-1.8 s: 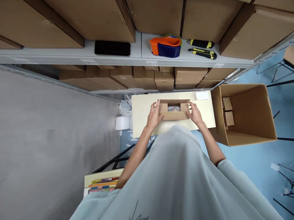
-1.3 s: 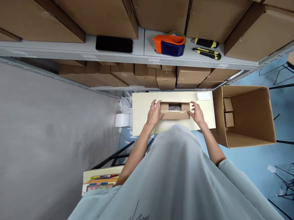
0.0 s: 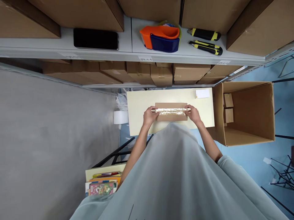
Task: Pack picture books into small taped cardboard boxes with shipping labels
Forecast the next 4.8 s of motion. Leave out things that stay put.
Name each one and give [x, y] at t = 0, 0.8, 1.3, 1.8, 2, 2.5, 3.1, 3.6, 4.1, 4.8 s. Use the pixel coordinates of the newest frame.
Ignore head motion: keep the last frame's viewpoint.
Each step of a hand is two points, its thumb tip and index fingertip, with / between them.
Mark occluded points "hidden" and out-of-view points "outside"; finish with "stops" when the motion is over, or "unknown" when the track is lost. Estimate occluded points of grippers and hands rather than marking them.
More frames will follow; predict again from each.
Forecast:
orange and blue tape dispenser: [161, 38] [161, 38] [155, 37] [160, 40] [166, 69] [175, 114] [170, 123] [169, 129] [167, 123] [172, 113]
left hand: [159, 113]/[157, 110] [157, 99]/[158, 94] [155, 52]/[158, 42] [152, 67]/[153, 56] [149, 87]/[144, 74] [161, 115]/[163, 110] [159, 121]/[160, 118] [154, 125]/[154, 125] [144, 120]/[147, 119] [149, 113]/[147, 115]
right hand: [185, 112]/[185, 109] [180, 97]/[178, 92] [159, 47]/[160, 34] [160, 53]/[167, 44] [164, 80]/[170, 71] [171, 122]/[174, 112] [170, 132]/[172, 122] [168, 137]/[172, 129] [164, 135]/[171, 129] [167, 122]/[179, 119]

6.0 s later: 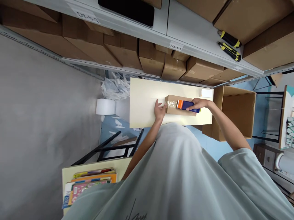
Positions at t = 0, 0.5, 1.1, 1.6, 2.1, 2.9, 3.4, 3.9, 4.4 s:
small cardboard box: [180, 106] [182, 107] [183, 106] [181, 106] [180, 105] [181, 106] [181, 106] [190, 108] [190, 108]
orange and blue tape dispenser: [188, 106] [190, 107] [197, 106] [215, 108] [218, 107] [202, 110] [205, 110] [206, 96] [200, 36]
left hand: [166, 103]/[159, 100] [181, 117]/[172, 97] [181, 111]/[174, 97] [180, 113]/[171, 96] [181, 114]/[171, 96] unknown
right hand: [186, 113]/[192, 111] [186, 113]/[193, 111] [193, 113]/[197, 110] [213, 114]/[215, 112] [217, 113]/[217, 112] [201, 114]/[200, 113] [202, 112]/[202, 112] [206, 103]/[207, 97] [204, 49]/[202, 43]

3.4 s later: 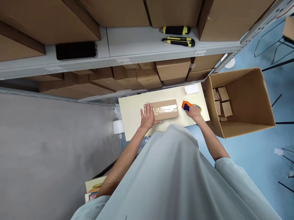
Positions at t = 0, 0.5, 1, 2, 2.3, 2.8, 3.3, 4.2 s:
small cardboard box: [164, 110] [150, 112] [150, 112] [157, 110] [160, 110] [161, 108] [162, 109] [160, 110]
orange and blue tape dispenser: [190, 108] [174, 94] [130, 42] [130, 39] stops
left hand: [163, 119]/[150, 104] [173, 117]/[167, 97] [134, 71]/[126, 48] [147, 109]/[142, 101] [153, 117]/[147, 110] [173, 118]/[172, 108] [175, 119]/[174, 109] unknown
right hand: [186, 111]/[189, 110] [174, 102]/[177, 94] [135, 51]/[134, 46] [169, 91]/[170, 84] [181, 108]/[182, 103] [175, 107]/[176, 102] [178, 104]/[177, 103] [171, 106]/[176, 98]

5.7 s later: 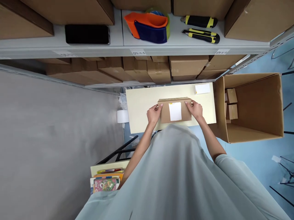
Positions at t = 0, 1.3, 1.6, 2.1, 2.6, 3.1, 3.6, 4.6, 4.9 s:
white shipping label: hidden [202, 87] [201, 88] [202, 87] [211, 80] [214, 87] [212, 90] [217, 99] [190, 107]
left hand: [162, 104]/[160, 105] [196, 95]/[196, 90] [194, 93]/[196, 91] [196, 91]/[197, 93] [205, 86]/[206, 80] [202, 92]/[205, 87] [202, 93]/[204, 88] [211, 92]/[208, 94] [183, 105]/[181, 107]
right hand: [186, 102]/[188, 102] [209, 91]/[208, 91] [205, 91]/[203, 90] [201, 93]/[201, 89] [211, 81]/[211, 83] [220, 85]/[217, 87] [219, 91]/[216, 93] [223, 106]/[218, 106] [197, 116]/[195, 114]

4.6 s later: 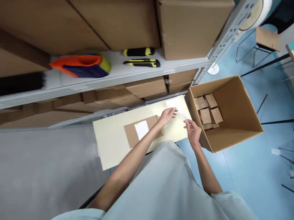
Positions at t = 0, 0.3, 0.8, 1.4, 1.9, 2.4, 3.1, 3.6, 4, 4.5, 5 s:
white shipping label: [182, 115] [146, 134] [111, 151] [100, 157] [99, 174] [105, 165] [95, 157] [78, 161] [87, 162] [85, 162] [105, 159]
label backing paper: hidden hidden hidden hidden hidden [106, 157] [90, 155] [66, 154] [27, 144] hidden hidden
left hand: [176, 108]/[177, 110] [135, 134]/[141, 134] [98, 164]/[104, 162] [85, 173]/[90, 172] [103, 173]/[108, 171] [105, 167]/[109, 166] [78, 164]/[82, 163] [50, 158]/[51, 160] [35, 150]/[29, 147] [87, 171]/[90, 163] [105, 157]/[109, 156]
right hand: [187, 122]/[185, 121] [158, 141]/[158, 138] [126, 152]/[133, 146] [119, 156]/[127, 149] [101, 174]/[109, 170] [112, 163]/[115, 164] [104, 159]/[111, 158] [93, 162]/[103, 161] [93, 163]/[105, 161] [91, 161]/[104, 159] [107, 156]/[119, 152]

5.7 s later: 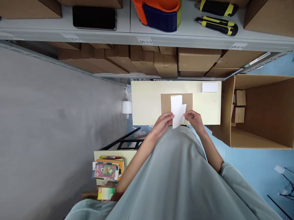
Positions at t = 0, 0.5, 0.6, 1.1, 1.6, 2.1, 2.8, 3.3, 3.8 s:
white shipping label: [179, 116] [183, 110] [184, 107] [188, 105] [182, 112] [177, 119] [170, 120] [175, 112] [176, 109]
left hand: [175, 116]/[172, 117] [174, 111]/[171, 108] [175, 111]/[173, 113] [186, 116]/[186, 116] [177, 117]/[174, 119] [171, 123]/[172, 124] [170, 120]/[172, 114] [173, 113]/[171, 114] [173, 109]/[172, 112]
right hand: [183, 113]/[185, 116] [187, 111]/[189, 113] [190, 110]/[190, 112] [190, 112]/[192, 116] [195, 114]/[197, 112] [184, 114]/[183, 115] [174, 128]/[173, 130] [179, 113]/[182, 115] [181, 112]/[182, 113]

